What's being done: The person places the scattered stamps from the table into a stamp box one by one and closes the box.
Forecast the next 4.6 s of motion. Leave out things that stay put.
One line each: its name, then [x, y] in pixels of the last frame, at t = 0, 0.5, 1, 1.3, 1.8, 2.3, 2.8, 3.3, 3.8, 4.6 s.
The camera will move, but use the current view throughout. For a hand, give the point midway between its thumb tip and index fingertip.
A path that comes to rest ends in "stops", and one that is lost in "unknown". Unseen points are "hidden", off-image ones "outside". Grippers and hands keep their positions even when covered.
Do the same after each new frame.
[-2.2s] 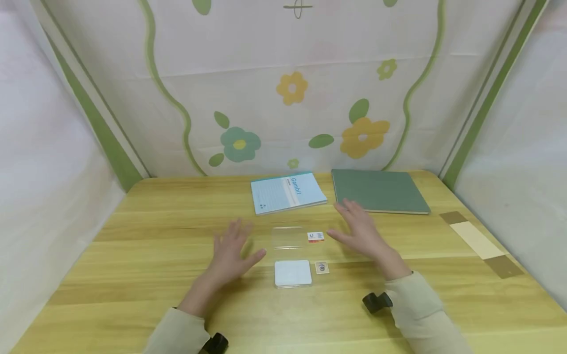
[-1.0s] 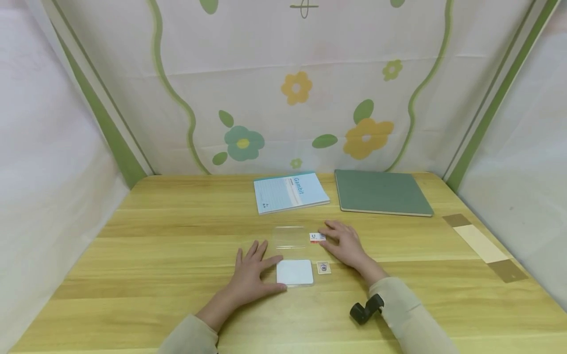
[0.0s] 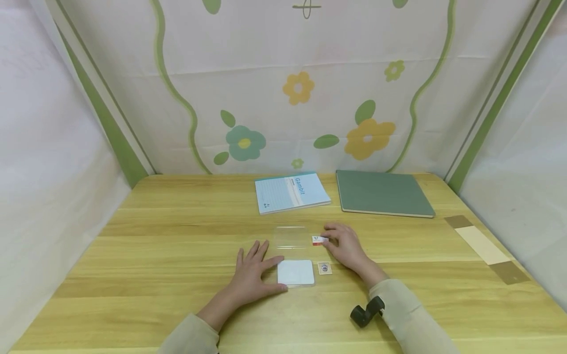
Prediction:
white and red stamp: [320, 240] [321, 241] [322, 240] [312, 243] [291, 268] [289, 272] stops
right hand: [322, 241] [323, 240] [322, 242] [314, 243] [291, 264] [289, 268] [288, 270] [305, 254] [327, 262] [324, 268]

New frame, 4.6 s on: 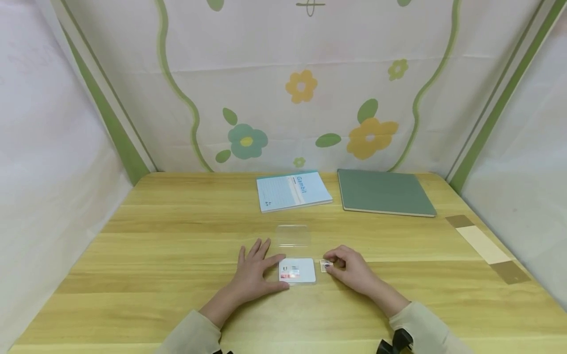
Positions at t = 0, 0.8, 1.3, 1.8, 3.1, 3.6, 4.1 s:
small beige stamp: [327, 266] [328, 265] [309, 269] stops
right hand: [326, 266] [325, 263] [306, 266] [304, 268] [310, 234] stops

